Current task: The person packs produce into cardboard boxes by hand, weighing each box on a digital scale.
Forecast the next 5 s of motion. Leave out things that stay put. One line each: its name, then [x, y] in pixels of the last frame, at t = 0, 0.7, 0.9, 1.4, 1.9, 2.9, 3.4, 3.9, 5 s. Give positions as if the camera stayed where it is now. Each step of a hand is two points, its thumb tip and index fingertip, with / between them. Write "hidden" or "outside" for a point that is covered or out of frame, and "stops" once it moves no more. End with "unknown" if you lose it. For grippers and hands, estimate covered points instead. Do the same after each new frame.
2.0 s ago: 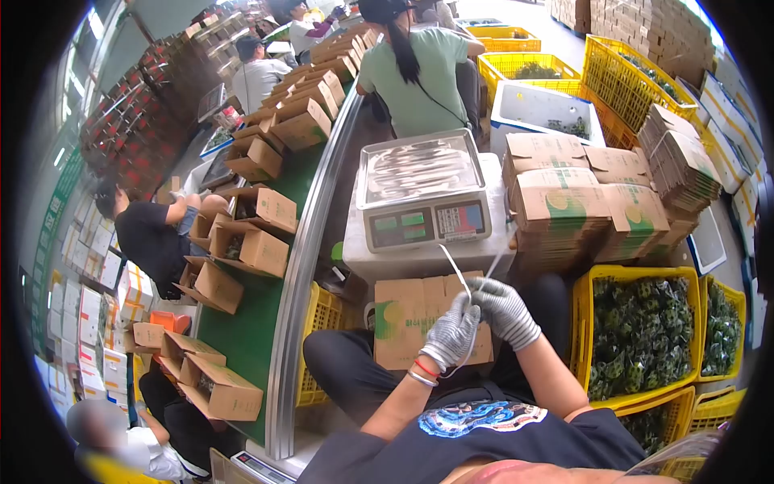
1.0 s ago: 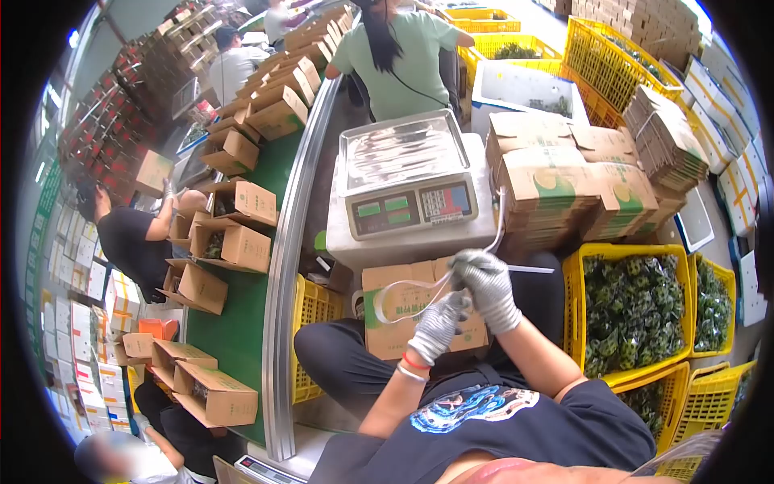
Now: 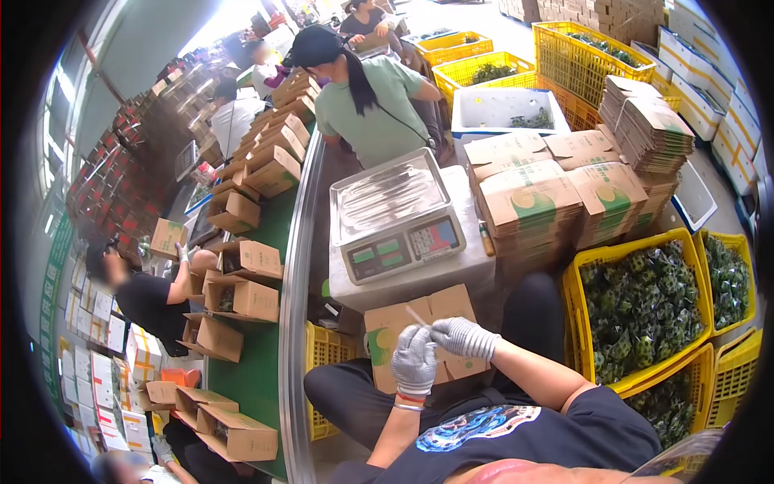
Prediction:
white plastic strap: [423, 325] [427, 353] [428, 349] [413, 356] [433, 334] [417, 338] [437, 336] [447, 346] [442, 357]
left hand: [428, 340]/[427, 328] [434, 367]/[433, 338] [414, 351]/[424, 338] [373, 336]/[383, 339] [426, 325]/[433, 326] [416, 338]/[425, 337] [443, 344]/[441, 341] [455, 351]/[451, 337] [434, 351]/[435, 349]
right hand: [428, 335]/[433, 336] [435, 358]/[430, 358] [431, 348]/[433, 360] [455, 371]/[454, 372] [475, 360]/[460, 336] [433, 369]/[423, 354] [437, 331]/[445, 331] [447, 347]/[452, 346] [451, 345]/[451, 359]

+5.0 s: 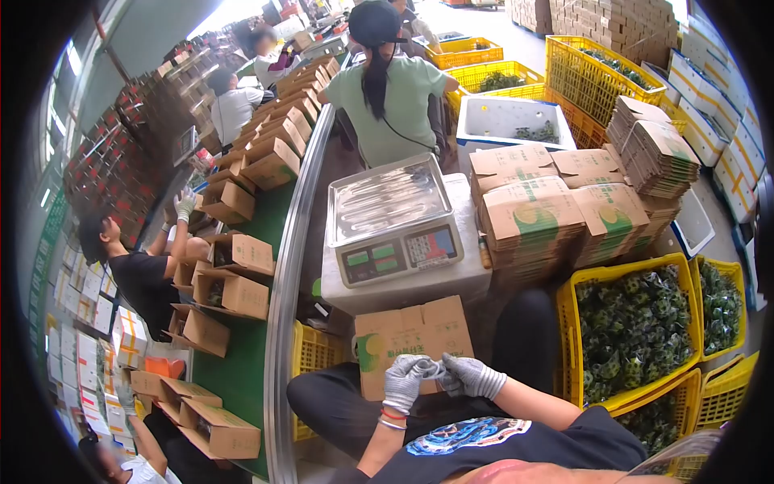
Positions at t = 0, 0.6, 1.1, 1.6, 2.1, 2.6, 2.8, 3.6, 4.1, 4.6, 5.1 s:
white plastic strap: [433, 369] [447, 359] hidden hidden hidden hidden hidden hidden hidden hidden hidden
printed cardboard box: [414, 346] [414, 346] [414, 349] [404, 349] [414, 340] [407, 334] [418, 336] [422, 328] [430, 332] [412, 351] [408, 357]
left hand: [426, 363]/[427, 361] [402, 339]/[405, 331] [396, 345]/[391, 331] [367, 350]/[370, 360] [372, 342]/[376, 346] [360, 355]/[356, 341] [368, 359]/[365, 348] [379, 366]/[342, 336] [371, 375]/[368, 349] [356, 353]/[351, 364] [372, 387]/[376, 360]
right hand: [443, 358]/[442, 372] [489, 381]/[486, 381] [705, 247]/[700, 257] [496, 331]/[501, 310] [450, 335]/[471, 309] [463, 329]/[470, 302] [454, 327]/[472, 291] [451, 300]/[464, 263] [456, 306]/[458, 274] [445, 351]/[436, 319] [414, 385]/[418, 370]

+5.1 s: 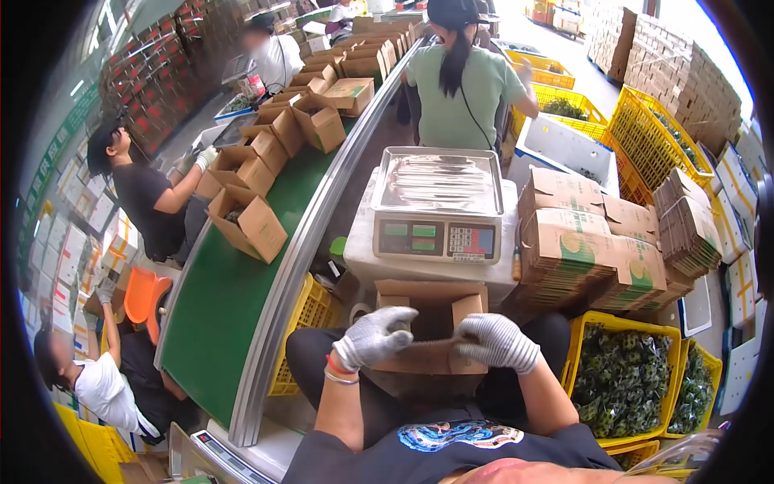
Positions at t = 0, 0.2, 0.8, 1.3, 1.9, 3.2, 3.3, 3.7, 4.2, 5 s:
printed cardboard box: [429, 329] [429, 323] [426, 324] [474, 323] [488, 310] [617, 398] [618, 407] [616, 368] [614, 377] [609, 413]
handful of wrapped limes: hidden hidden hidden hidden hidden outside [646, 461] hidden hidden hidden
handful of wrapped limes: hidden hidden hidden hidden hidden hidden hidden hidden [557, 463] [656, 413]
left hand: [412, 338]/[413, 315] [407, 312]/[378, 299] [399, 314]/[384, 292] [438, 304]/[464, 279] [462, 332]/[480, 278] [616, 369]/[615, 373] [620, 379]/[617, 383] [601, 343]/[610, 350] [604, 350]/[611, 357] [608, 369]/[609, 377]
right hand: [452, 352]/[460, 336] [450, 334]/[460, 308] [459, 323]/[476, 289] [532, 312]/[550, 290] [595, 400]/[608, 390] [602, 481]/[608, 481] [650, 459]/[659, 458] [548, 469]/[576, 464] [548, 465]/[557, 456] [669, 431]/[671, 428]

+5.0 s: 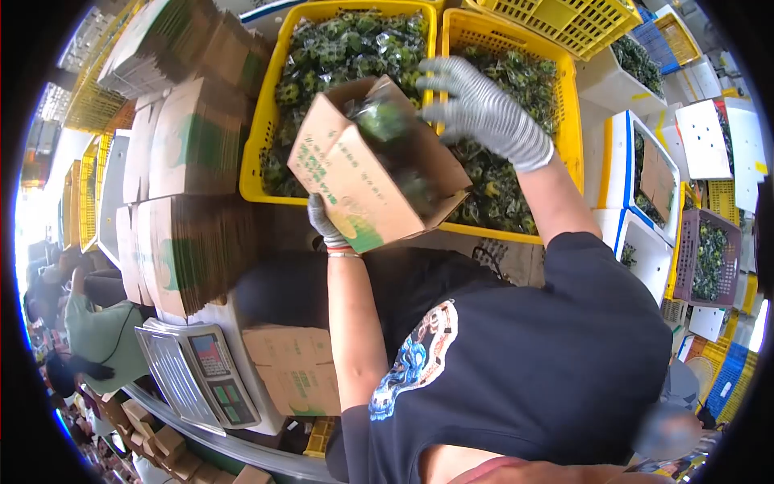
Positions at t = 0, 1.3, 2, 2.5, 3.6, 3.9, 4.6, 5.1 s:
printed cardboard box: [377, 163] [347, 165] [357, 169] [351, 161] [196, 265] [178, 356] [166, 401] [167, 403]
handful of wrapped limes: [382, 121] [340, 137] [340, 137] [340, 137] hidden hidden hidden hidden
handful of wrapped limes: hidden [490, 208] [482, 202] [464, 83] [163, 422] stops
left hand: [310, 196]/[326, 172] [293, 204]/[308, 175] [293, 204]/[308, 174] [293, 202]/[311, 170] [217, 330]/[197, 286] [225, 398]/[205, 380] [176, 446]/[172, 445] [230, 471]/[226, 466]
right hand: [427, 105]/[426, 74] [505, 223]/[484, 201] [494, 215]/[477, 209] [480, 88]/[472, 76] [208, 221]/[149, 184] [241, 361]/[210, 340] [180, 369]/[163, 363] [190, 363]/[174, 369]

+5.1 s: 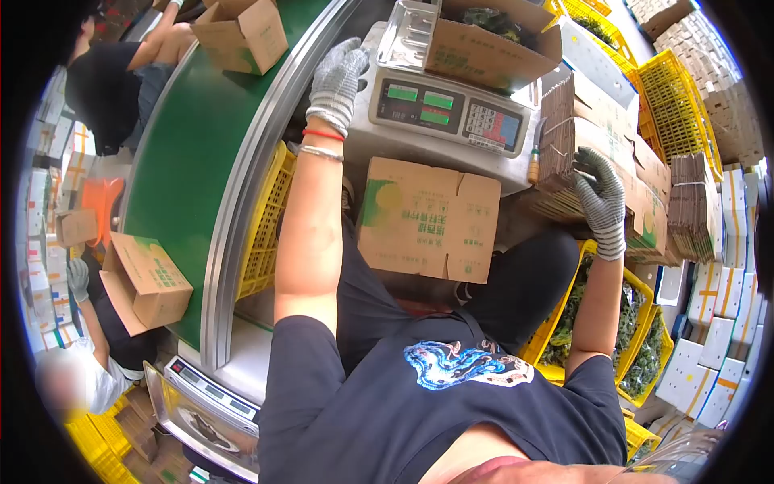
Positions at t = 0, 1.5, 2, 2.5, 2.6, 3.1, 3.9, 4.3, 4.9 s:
wrapped dark green lime: hidden [523, 30] [545, 76] [454, 187] [445, 187] [435, 206] [435, 206] [435, 206] [440, 212]
wrapped yellow-green lime: hidden hidden hidden hidden hidden hidden [630, 109] [523, 190] [448, 252]
left hand: [364, 50]/[357, 43] [366, 53]/[360, 43] [368, 53]/[362, 43] [363, 52]/[358, 40] [361, 52]/[354, 43] [368, 54]/[367, 43] [387, 57]/[382, 45] [389, 63]/[384, 49] [438, 219]/[446, 195]
right hand: [577, 181]/[581, 152] [522, 35]/[526, 32] [565, 83]/[546, 66] [454, 202]/[454, 173] [452, 198]/[445, 175] [501, 100]/[502, 76] [623, 108]/[615, 85] [549, 172]/[544, 162] [445, 259]/[448, 244]

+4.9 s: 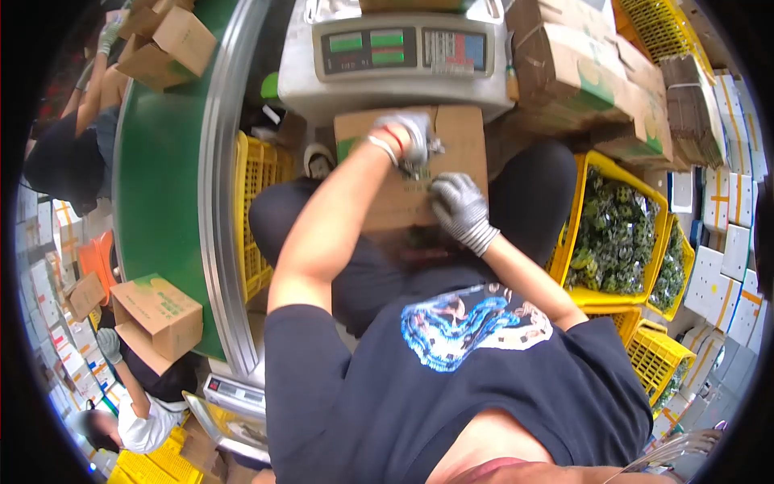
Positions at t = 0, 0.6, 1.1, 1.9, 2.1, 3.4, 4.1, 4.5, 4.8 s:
wrapped dark green lime: [418, 155] [392, 18] [321, 14] [330, 6] outside hidden outside [405, 92] [432, 135]
wrapped yellow-green lime: [440, 194] outside hidden hidden hidden [449, 182] stops
wrapped green lime: hidden hidden hidden hidden hidden [604, 219] outside outside outside
left hand: [418, 163]/[421, 135] [401, 46]/outside [336, 29]/outside [333, 11]/outside outside outside outside [379, 84]/[385, 76] [423, 120]/[423, 115]
right hand: [437, 204]/[436, 187] outside [475, 197]/[462, 191] [433, 229]/[430, 216] [429, 233]/[426, 219] [599, 221]/[603, 217] outside outside [421, 157]/[426, 99]

